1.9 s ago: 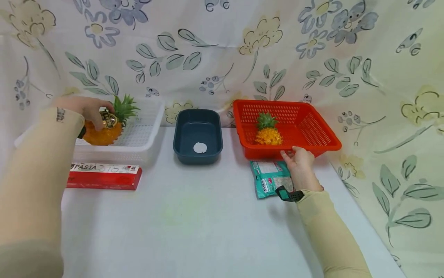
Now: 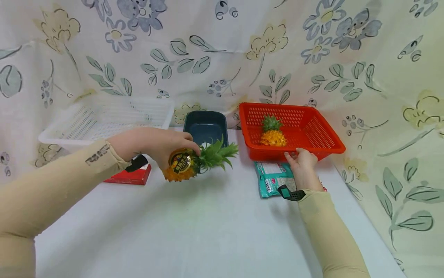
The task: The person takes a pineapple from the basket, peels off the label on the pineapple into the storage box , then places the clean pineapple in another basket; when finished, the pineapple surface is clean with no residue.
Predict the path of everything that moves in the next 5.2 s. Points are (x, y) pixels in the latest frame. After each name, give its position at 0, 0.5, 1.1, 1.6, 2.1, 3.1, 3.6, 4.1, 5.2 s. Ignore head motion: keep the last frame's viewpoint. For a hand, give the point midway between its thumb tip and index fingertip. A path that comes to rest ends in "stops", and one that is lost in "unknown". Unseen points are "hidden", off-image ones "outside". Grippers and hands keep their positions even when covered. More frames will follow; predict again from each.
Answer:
pineapple with long green crown: (187, 164) (199, 190) (201, 193) (201, 193) (202, 189) (201, 181) (202, 173) stops
round gold and black sticker label with white back: (181, 163) (193, 190) (197, 192) (197, 190) (197, 190) (198, 179) (199, 172) stops
left hand: (183, 168) (193, 193) (196, 195) (198, 189) (192, 177) (190, 181) (190, 174) stops
right hand: (306, 150) (305, 149) (288, 147) (220, 189) (219, 189) (223, 183) (222, 176) (220, 160) (202, 169)

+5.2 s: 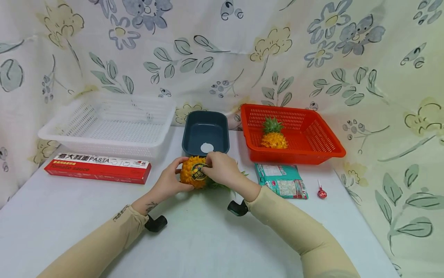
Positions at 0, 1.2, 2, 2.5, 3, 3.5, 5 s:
round gold and black sticker label with white back: (199, 171) (195, 173) (201, 118) (213, 119) (212, 123) (217, 150) (217, 150)
right hand: (203, 169) (200, 175) (206, 123) (215, 123) (215, 128) (216, 132) (189, 174)

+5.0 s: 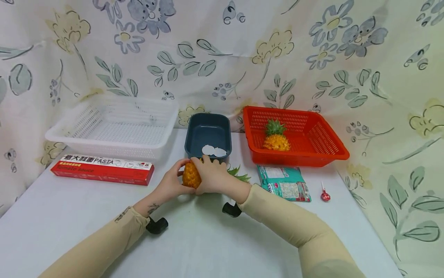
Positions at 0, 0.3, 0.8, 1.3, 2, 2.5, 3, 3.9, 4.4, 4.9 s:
pineapple with long green crown: (204, 175) (204, 175) (203, 175) (203, 176) (203, 178) (204, 191) (216, 195) (217, 193) (226, 196) (226, 196)
left hand: (192, 175) (179, 170) (108, 136) (83, 137) (90, 135) stops
right hand: (191, 176) (190, 176) (190, 176) (190, 176) (191, 180) (199, 196) (217, 200) (204, 185) (211, 192) (211, 188)

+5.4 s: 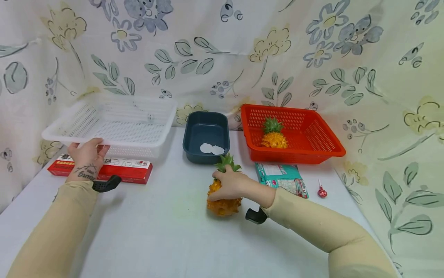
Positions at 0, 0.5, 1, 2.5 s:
pineapple with long green crown: (225, 195) (227, 195) (232, 194) (311, 122)
right hand: (208, 189) (211, 192) (216, 192) (300, 118)

